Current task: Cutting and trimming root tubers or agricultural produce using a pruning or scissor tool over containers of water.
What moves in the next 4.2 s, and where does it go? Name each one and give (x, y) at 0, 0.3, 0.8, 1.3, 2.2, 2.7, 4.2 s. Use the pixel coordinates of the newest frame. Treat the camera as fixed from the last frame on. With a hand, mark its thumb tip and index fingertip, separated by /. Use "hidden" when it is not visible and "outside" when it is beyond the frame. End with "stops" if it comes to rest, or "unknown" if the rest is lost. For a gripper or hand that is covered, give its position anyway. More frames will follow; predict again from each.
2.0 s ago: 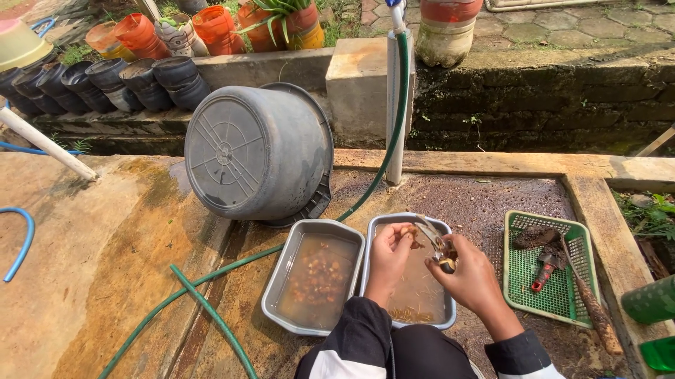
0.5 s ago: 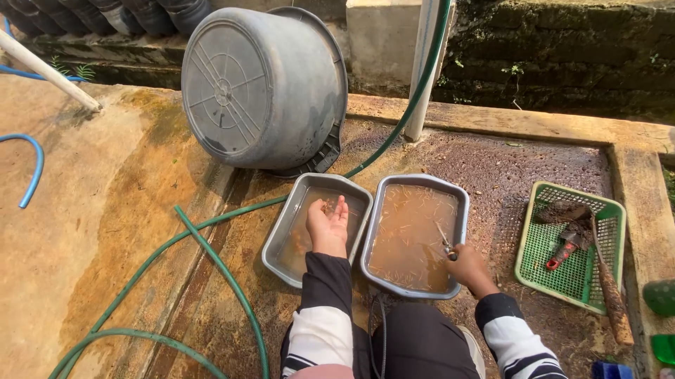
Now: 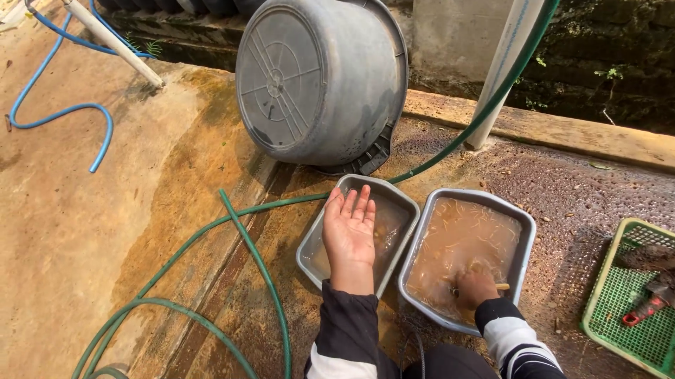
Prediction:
pruning shears with black and yellow handles: (494, 286) (483, 289) (467, 283) (457, 222) (452, 212) (449, 220) (459, 216)
knobbly brown tuber clump with roots: hidden hidden hidden (432, 224) (423, 217) (428, 227) (424, 213)
left hand: (338, 195)/(333, 185) (342, 190)/(350, 177) (349, 186)/(361, 179) (403, 210)/(403, 203) (418, 216)/(421, 208) (416, 205)/(417, 219) (421, 212)/(423, 208)
right hand: (461, 293)/(461, 277) (448, 293)/(449, 282) (435, 293)/(437, 280) (443, 227)/(441, 226) (434, 218)/(438, 212) (428, 224)/(427, 222) (447, 219)/(438, 217)

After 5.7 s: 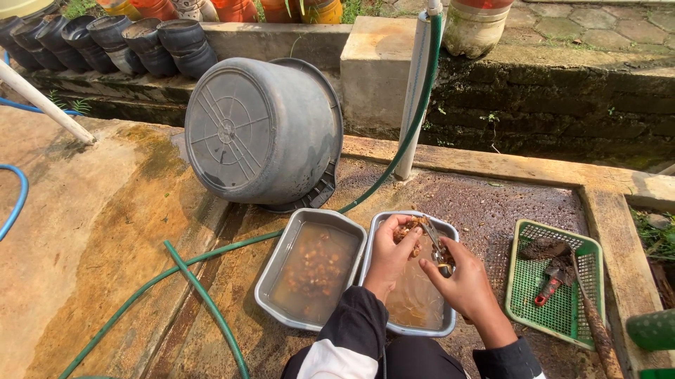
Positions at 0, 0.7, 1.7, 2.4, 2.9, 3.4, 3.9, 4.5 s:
pruning shears with black and yellow handles: (440, 256) (461, 248) (442, 262) (435, 263) (440, 259) (460, 246) (460, 254) (472, 254)
left hand: (419, 229)/(416, 222) (405, 227)/(405, 223) (413, 229)/(413, 221) (415, 230)/(415, 226) (407, 226)/(412, 219) (406, 227)/(411, 218) (411, 229)/(416, 223) (412, 229)/(416, 225)
right hand: (422, 263)/(444, 240) (466, 229)/(450, 240) (434, 284)/(446, 244) (428, 282)/(443, 262) (435, 275)/(443, 257) (466, 251)/(432, 244) (473, 244)/(449, 280) (487, 240)/(461, 268)

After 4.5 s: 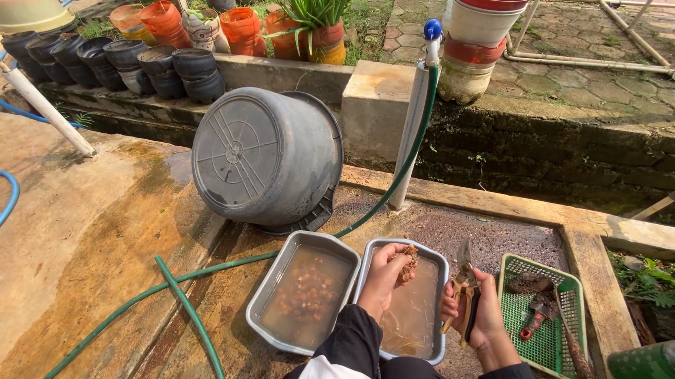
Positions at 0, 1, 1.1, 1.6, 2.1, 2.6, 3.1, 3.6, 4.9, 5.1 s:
pruning shears with black and yellow handles: (464, 282) (438, 293) (438, 292) (438, 291) (443, 290) (444, 290) (456, 283) (475, 286) (457, 263) (465, 266)
knobbly brown tuber clump with roots: (407, 262) (414, 266) (414, 266) (415, 265) (417, 266) (417, 269) (417, 269) (417, 271) (424, 279) (420, 273)
left hand: (407, 256)/(411, 252) (419, 258)/(422, 252) (419, 258)/(421, 253) (420, 261)/(424, 252) (424, 261)/(427, 255) (424, 262)/(429, 256) (426, 264)/(428, 259) (427, 266)/(430, 253) (433, 274)/(437, 270) (427, 267)/(429, 266)
right hand: (478, 269)/(453, 296) (419, 302)/(438, 298) (418, 300)/(439, 305) (420, 296)/(441, 315) (424, 297)/(444, 305) (424, 299)/(449, 311) (443, 305)/(473, 292) (453, 295)/(478, 306) (445, 269)/(450, 267) (443, 271)/(447, 269)

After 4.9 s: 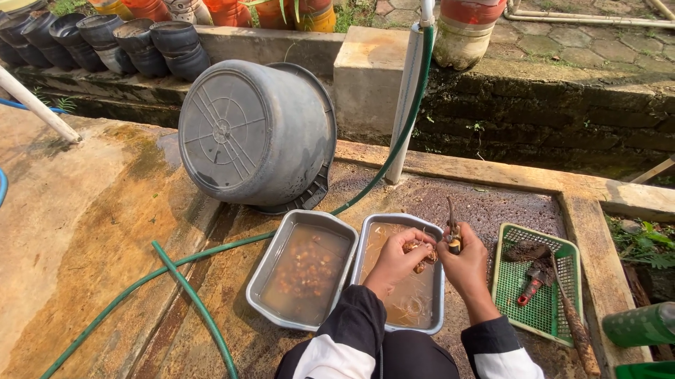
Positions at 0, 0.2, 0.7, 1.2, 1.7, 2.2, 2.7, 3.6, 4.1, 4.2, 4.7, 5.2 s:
pruning shears with black and yellow handles: (454, 236) (462, 238) (465, 240) (463, 241) (460, 242) (467, 249) (446, 249) (456, 228) (457, 231) (461, 226) (460, 229) (444, 236)
knobbly brown tuber clump with roots: (421, 253) (417, 247) (420, 247) (425, 252) (355, 233) (368, 220) (393, 220) (428, 240) (430, 236) (432, 234) (436, 236) (421, 234)
left hand: (429, 247)/(434, 243) (423, 241)/(425, 239) (419, 237)/(418, 242) (430, 244)/(432, 245) (347, 223)/(351, 222) (357, 219)/(358, 213) (389, 222)/(390, 212) (418, 236)/(422, 235) (425, 240)/(423, 235) (425, 241)/(423, 237) (424, 240)/(427, 236) (420, 236)/(421, 235)
right hand: (442, 242)/(447, 239) (440, 244)/(444, 242) (438, 247)/(442, 237) (442, 247)/(443, 247) (444, 250)/(452, 250) (453, 247)/(450, 256) (425, 261)/(441, 256) (436, 237)/(437, 230) (433, 240)/(437, 231) (439, 237)/(441, 227) (452, 231)/(448, 236) (424, 245)/(430, 236)

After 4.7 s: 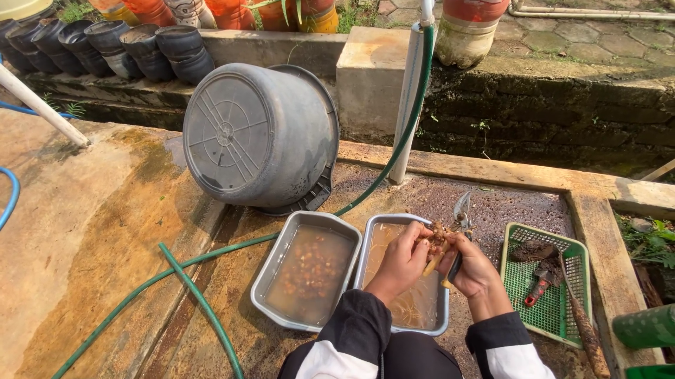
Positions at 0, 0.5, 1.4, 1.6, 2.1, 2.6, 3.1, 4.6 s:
pruning shears with black and yellow handles: (462, 230) (446, 237) (444, 236) (459, 226) (446, 223) (461, 225) (449, 227) (436, 257)
knobbly brown tuber clump with roots: (438, 237) (423, 235) (417, 247) (408, 246) (415, 249) (428, 233) (421, 231) (413, 230)
left hand: (425, 241)/(429, 238) (421, 238)/(422, 237) (410, 235)/(418, 244) (403, 232)/(414, 244) (411, 232)/(419, 245) (424, 240)/(424, 233) (418, 235)/(420, 233) (413, 232)/(417, 229)
right hand: (455, 232)/(451, 237) (426, 246)/(432, 238) (432, 253)/(431, 244) (446, 240)/(447, 228) (427, 242)/(427, 231) (444, 225)/(440, 229) (439, 228)/(430, 235) (423, 267)/(443, 278)

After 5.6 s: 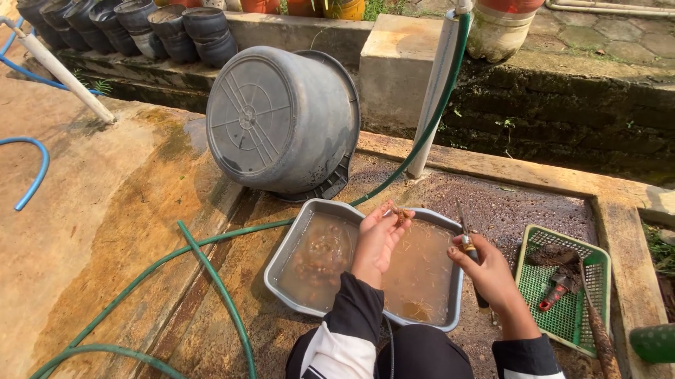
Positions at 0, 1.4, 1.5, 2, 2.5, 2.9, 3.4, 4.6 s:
pruning shears with black and yellow handles: (467, 244) (451, 253) (452, 252) (449, 257) (446, 260) (467, 259) (451, 262) (446, 260)
knobbly brown tuber clump with roots: (402, 215) (429, 218) (432, 220) (425, 216) (434, 222) (429, 219) (438, 222) (435, 222)
left hand: (392, 217)/(392, 202) (426, 225)/(422, 216) (427, 223)/(424, 214) (422, 222)/(418, 213) (426, 225)/(429, 219) (424, 224)/(423, 215) (431, 227)/(431, 220) (430, 229)/(429, 221)
right hand: (451, 251)/(455, 244) (434, 272)/(461, 259) (433, 268)/(461, 259) (431, 272)/(455, 258) (427, 276)/(454, 273) (446, 262)/(458, 260) (432, 270)/(448, 272) (428, 269)/(451, 270)

